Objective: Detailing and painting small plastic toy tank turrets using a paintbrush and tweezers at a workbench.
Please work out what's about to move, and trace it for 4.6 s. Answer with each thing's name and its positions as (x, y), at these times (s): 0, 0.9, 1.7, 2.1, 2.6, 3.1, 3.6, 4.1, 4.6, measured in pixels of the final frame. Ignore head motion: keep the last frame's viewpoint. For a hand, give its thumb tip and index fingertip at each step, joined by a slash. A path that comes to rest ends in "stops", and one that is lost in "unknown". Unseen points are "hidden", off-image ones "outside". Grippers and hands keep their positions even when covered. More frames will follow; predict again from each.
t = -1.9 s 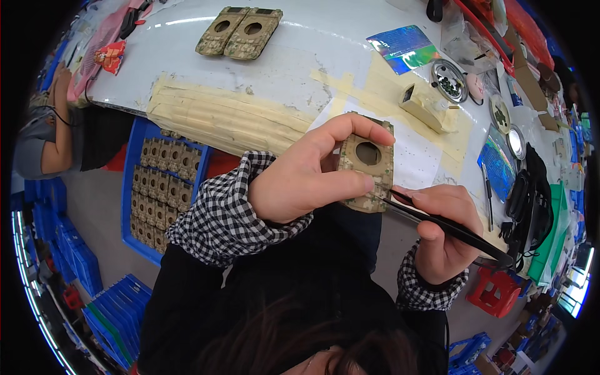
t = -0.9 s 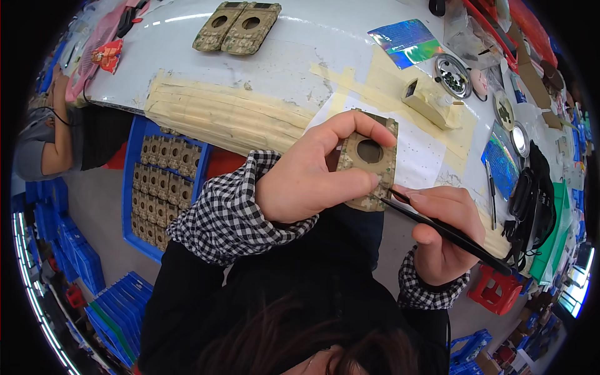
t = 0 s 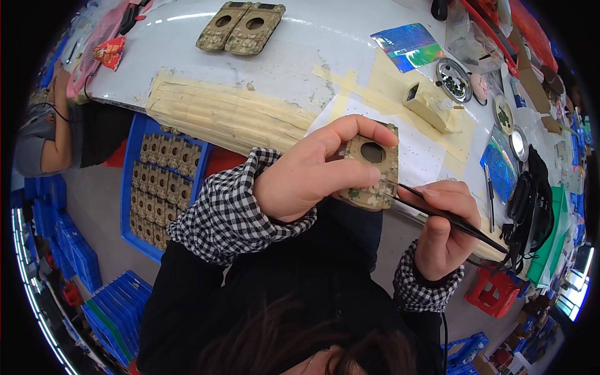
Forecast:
camouflage toy tank hull: (371, 166) (371, 167) (369, 166) (370, 168) (371, 168) (379, 151) (367, 155) stops
black tweezers: (448, 217) (447, 213) (448, 210) (448, 217) (448, 219) (460, 239) (462, 224) (459, 219) (458, 219)
left hand: (376, 177)/(391, 144) (375, 177)/(392, 143) (373, 156)/(392, 140) (373, 152)/(392, 138) (374, 151)/(392, 142) (351, 112)/(372, 95) (327, 107)/(353, 100) stops
right hand: (435, 224)/(429, 193) (429, 214)/(426, 186) (432, 208)/(427, 184) (427, 215)/(425, 189) (427, 217)/(426, 191) (451, 265)/(448, 202) (443, 216)/(436, 188) (421, 204)/(427, 181) (422, 202)/(427, 181)

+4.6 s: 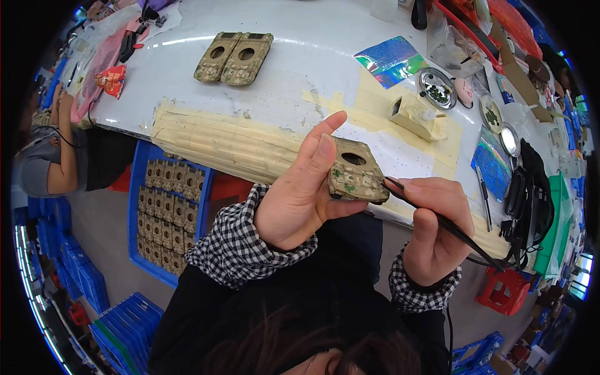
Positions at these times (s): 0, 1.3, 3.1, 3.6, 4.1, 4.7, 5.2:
right hand: (406, 210)/(410, 190) (420, 211)/(414, 194) stops

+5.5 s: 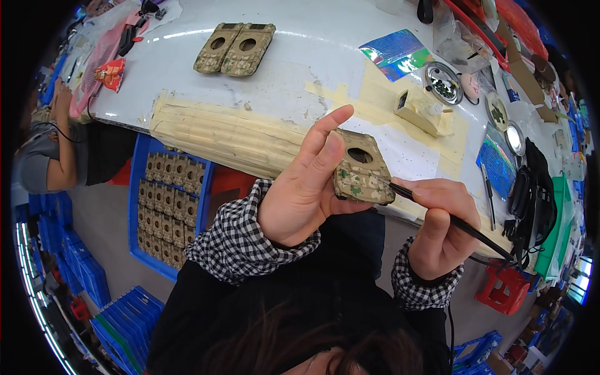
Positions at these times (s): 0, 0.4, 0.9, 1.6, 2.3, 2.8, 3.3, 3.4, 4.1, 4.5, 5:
camouflage toy tank hull: (362, 167) (363, 167) (363, 168) (362, 167) (361, 168) (361, 167) (361, 168) (360, 168) (359, 169) (356, 173) (363, 192)
black tweezers: (449, 218) (449, 218) (449, 219) (449, 218) (448, 217) (447, 217) (447, 215) (447, 217) (446, 216) (450, 210) (415, 232)
left hand: (327, 123)/(350, 113) (327, 123)/(350, 113) (328, 126)/(348, 113) (329, 129)/(347, 112) (328, 134)/(347, 112) (328, 133)/(347, 112) (327, 133)/(347, 113) (327, 135)/(346, 113) (326, 136)/(346, 114) (341, 156)/(356, 129) (362, 193)/(371, 191)
right hand: (429, 211)/(419, 192) (430, 211)/(420, 191) (432, 211)/(420, 193) (430, 211)/(419, 193) (432, 209)/(420, 193) (433, 210)/(417, 194) (435, 209)/(420, 193) (432, 210)/(418, 194) (437, 212)/(414, 198) (446, 215)/(431, 190) (387, 238)/(400, 223)

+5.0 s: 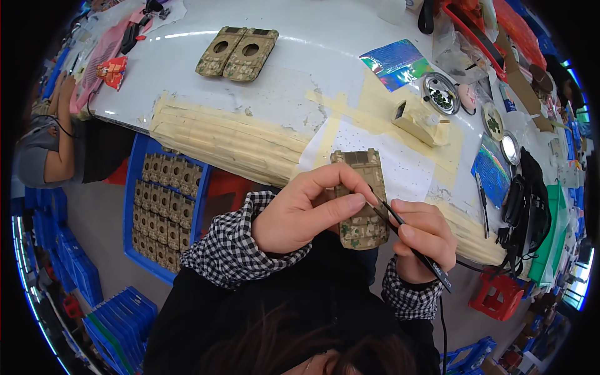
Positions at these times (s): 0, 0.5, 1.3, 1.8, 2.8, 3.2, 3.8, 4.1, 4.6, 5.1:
camouflage toy tank hull: (360, 200) (357, 198) (178, 196) (186, 210) (277, 122) (310, 87) (298, 89) (286, 87) (285, 88) (291, 87)
black tweezers: (411, 239) (408, 240) (446, 234) (459, 239) (443, 230) (431, 234) (461, 233) (497, 241) (500, 228) (528, 238)
holographic sticker sheet: (491, 172) (491, 172) (491, 172) (491, 172) (491, 172) (491, 172) (491, 172) (491, 172) (495, 171) (503, 200)
left hand: (359, 200)/(368, 199) (357, 202)/(367, 198) (185, 203)/(182, 203) (195, 212)/(194, 210) (260, 116)/(260, 124) (278, 55)/(295, 78) (284, 70)/(286, 40) (267, 69)/(285, 47) (263, 67)/(283, 48) (269, 66)/(288, 48)
right hand: (383, 245)/(396, 230) (381, 240)/(392, 232) (445, 246)/(448, 218) (460, 241)/(455, 221) (435, 224)/(436, 208) (414, 219)/(425, 215) (446, 234)/(445, 210) (503, 213)/(503, 224) (503, 204)/(509, 213) (521, 213)/(529, 223)

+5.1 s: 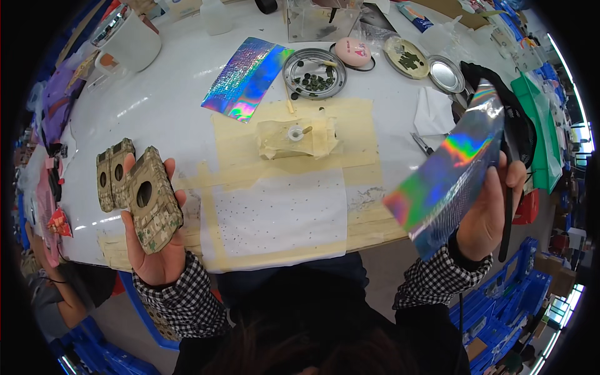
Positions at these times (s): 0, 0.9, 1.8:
black tweezers: (508, 202) (451, 185) (464, 181)
holographic sticker sheet: (452, 173) (383, 173) (402, 167)
right hand: (488, 171)/(504, 178) (428, 156)/(439, 159) (443, 146)/(453, 149)

